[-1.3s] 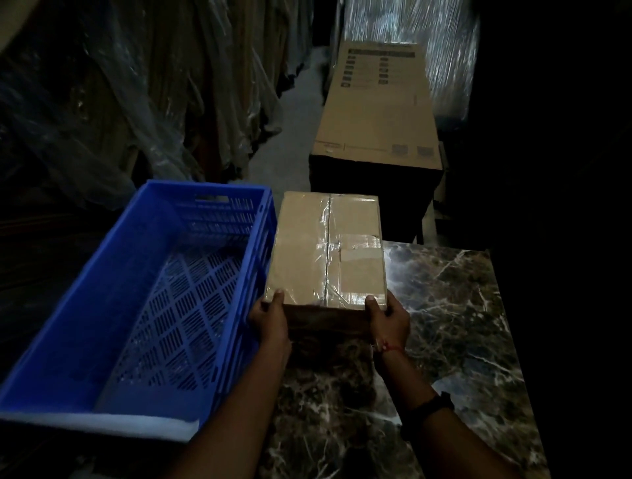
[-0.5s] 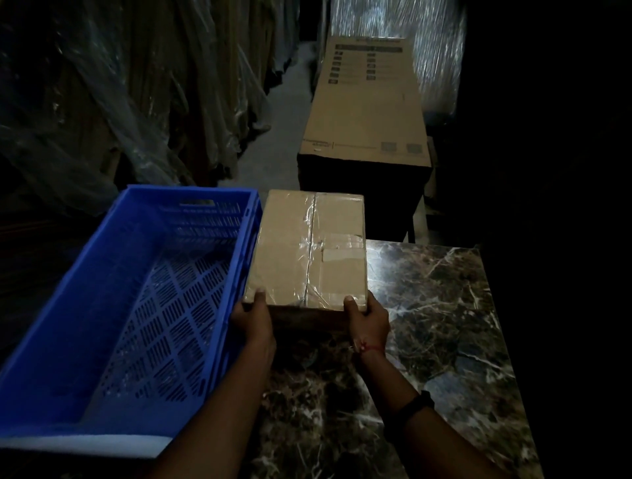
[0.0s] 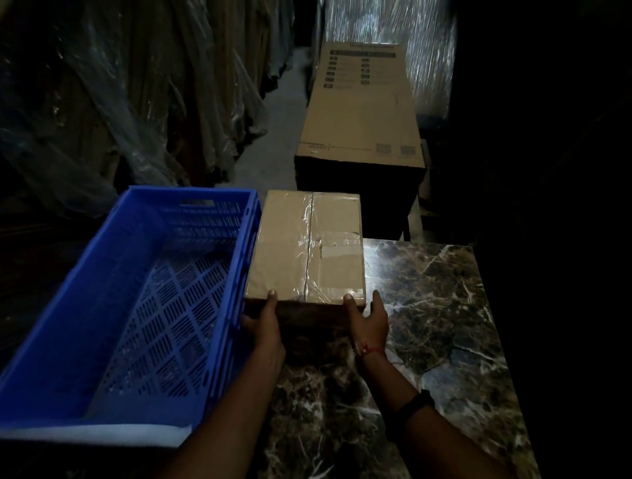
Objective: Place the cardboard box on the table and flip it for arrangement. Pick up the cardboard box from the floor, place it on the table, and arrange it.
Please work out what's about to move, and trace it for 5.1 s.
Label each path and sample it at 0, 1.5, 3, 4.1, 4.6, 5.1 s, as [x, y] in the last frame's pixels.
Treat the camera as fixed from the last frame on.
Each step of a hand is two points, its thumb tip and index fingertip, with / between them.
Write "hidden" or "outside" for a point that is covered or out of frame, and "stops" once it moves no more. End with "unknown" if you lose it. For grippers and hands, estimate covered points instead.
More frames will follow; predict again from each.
left hand: [275, 294]/[246, 308] outside outside outside outside outside
right hand: [348, 296]/[374, 291] outside outside outside outside outside

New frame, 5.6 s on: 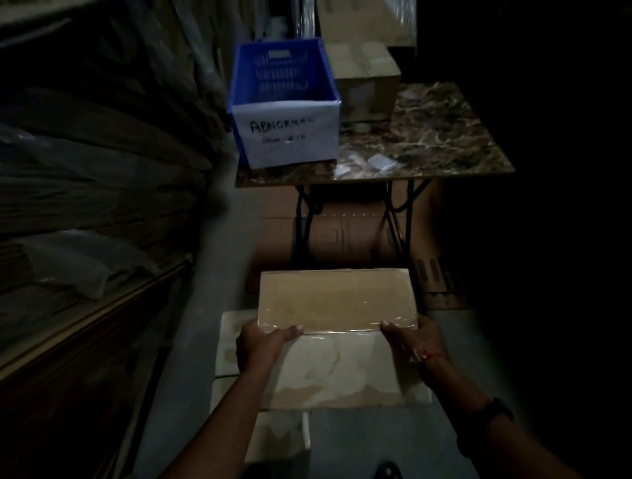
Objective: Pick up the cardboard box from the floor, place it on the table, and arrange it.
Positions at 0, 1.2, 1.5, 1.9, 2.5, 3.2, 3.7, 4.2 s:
PICO cardboard box with torn pale patches: [339, 336] [447, 144] [447, 125] [442, 120] [435, 112] stops
left hand: [303, 326]/[278, 330] [417, 132]/[390, 141] [428, 109]/[397, 128] [427, 101]/[397, 121] [418, 91]/[397, 105] [424, 114]/[420, 83] [422, 120]/[421, 83] [412, 120]/[409, 83]
right hand: [375, 324]/[393, 326] [479, 135]/[486, 143] [474, 120]/[478, 125] [464, 113]/[469, 127] [453, 108]/[463, 120] [432, 116]/[420, 91] [434, 108]/[419, 90] [454, 110]/[446, 92]

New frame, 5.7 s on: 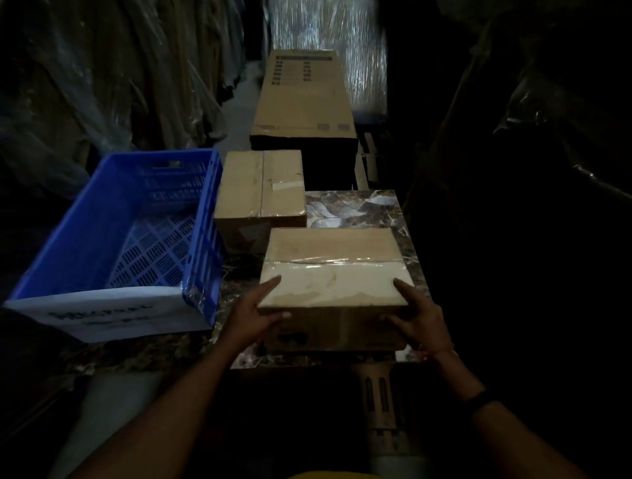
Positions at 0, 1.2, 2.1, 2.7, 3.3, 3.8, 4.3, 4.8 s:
PICO cardboard box with torn pale patches: [336, 287] [333, 259] [335, 260] [335, 260] [335, 260] [333, 261] [336, 295] [338, 286]
left hand: [285, 318]/[278, 280] [286, 213]/[264, 219] [315, 277]/[310, 218] [323, 255]/[308, 220] [318, 257]/[305, 227] [287, 286]/[255, 252] [284, 253]/[262, 244] [296, 275]/[273, 247]
right hand: [383, 321]/[395, 280] [374, 217]/[385, 207] [349, 259]/[371, 220] [362, 256]/[383, 227] [364, 255]/[380, 229] [393, 292]/[412, 252] [391, 258]/[416, 231] [381, 268]/[394, 248]

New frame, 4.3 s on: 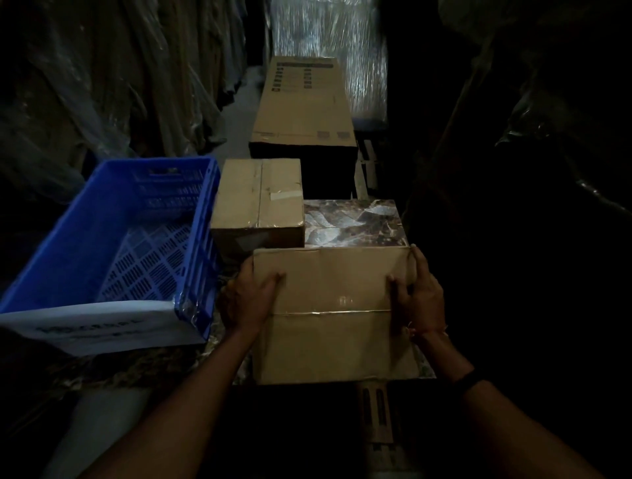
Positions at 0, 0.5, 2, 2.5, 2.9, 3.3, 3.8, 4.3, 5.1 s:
PICO cardboard box with torn pale patches: [334, 313] [335, 301] [333, 306] [333, 306] [333, 306] [333, 306] [334, 306] [332, 286] [334, 282]
left hand: [280, 268]/[258, 258] [292, 289]/[270, 260] [297, 333]/[294, 269] [316, 324]/[292, 283] [318, 328]/[301, 291] [288, 351]/[256, 313] [275, 303]/[262, 283] [287, 257]/[259, 233] [324, 285]/[329, 243]
right hand: [391, 274]/[417, 247] [380, 283]/[394, 262] [371, 308]/[361, 274] [357, 324]/[379, 283] [353, 325]/[371, 289] [381, 353]/[403, 319] [396, 313]/[406, 287] [384, 258]/[403, 230] [335, 277]/[334, 237]

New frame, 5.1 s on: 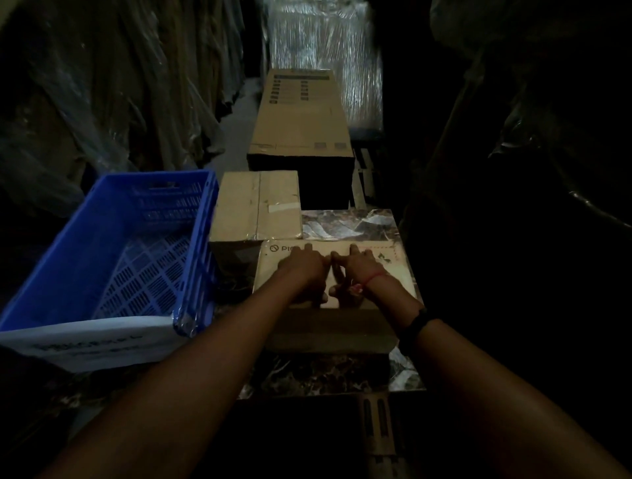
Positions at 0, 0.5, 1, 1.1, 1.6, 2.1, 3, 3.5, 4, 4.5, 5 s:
PICO cardboard box with torn pale patches: [334, 292] [334, 292] [334, 292] [334, 292] [331, 296] [332, 300] [333, 305] [334, 319] stops
left hand: [322, 298]/[327, 256] [310, 299]/[299, 252] [305, 295]/[292, 263] [304, 294]/[292, 263] [284, 304]/[254, 282] [270, 305]/[268, 299] [295, 306]/[266, 275] [291, 324]/[272, 288] [322, 345]/[328, 274] [309, 347]/[318, 275] [314, 340]/[287, 275]
right hand: [333, 289]/[332, 249] [352, 285]/[364, 255] [366, 285]/[375, 262] [369, 286]/[375, 262] [384, 319]/[414, 286] [398, 318]/[419, 276] [387, 297]/[405, 260] [388, 310]/[391, 295] [341, 324]/[337, 274] [353, 328]/[344, 280] [343, 329]/[377, 279]

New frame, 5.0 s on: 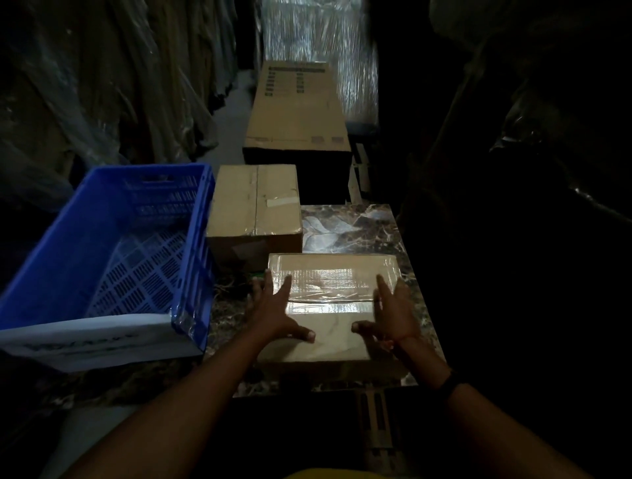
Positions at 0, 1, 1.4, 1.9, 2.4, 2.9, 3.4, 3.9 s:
PICO cardboard box with torn pale patches: [334, 313] [342, 312] [340, 305] [342, 304] [342, 304] [342, 304] [342, 303] [359, 281]
left hand: [316, 337]/[288, 271] [288, 258]/[273, 255] [290, 283]/[271, 252] [331, 291]/[331, 253] [329, 284]/[318, 255] [327, 286]/[308, 258] [335, 287]/[299, 255] [331, 234]/[320, 247]
right hand: [346, 325]/[379, 275] [391, 261]/[415, 262] [385, 272]/[400, 264] [332, 289]/[341, 260] [358, 286]/[376, 256] [369, 289]/[397, 261] [404, 289]/[402, 304] [331, 279]/[365, 225]

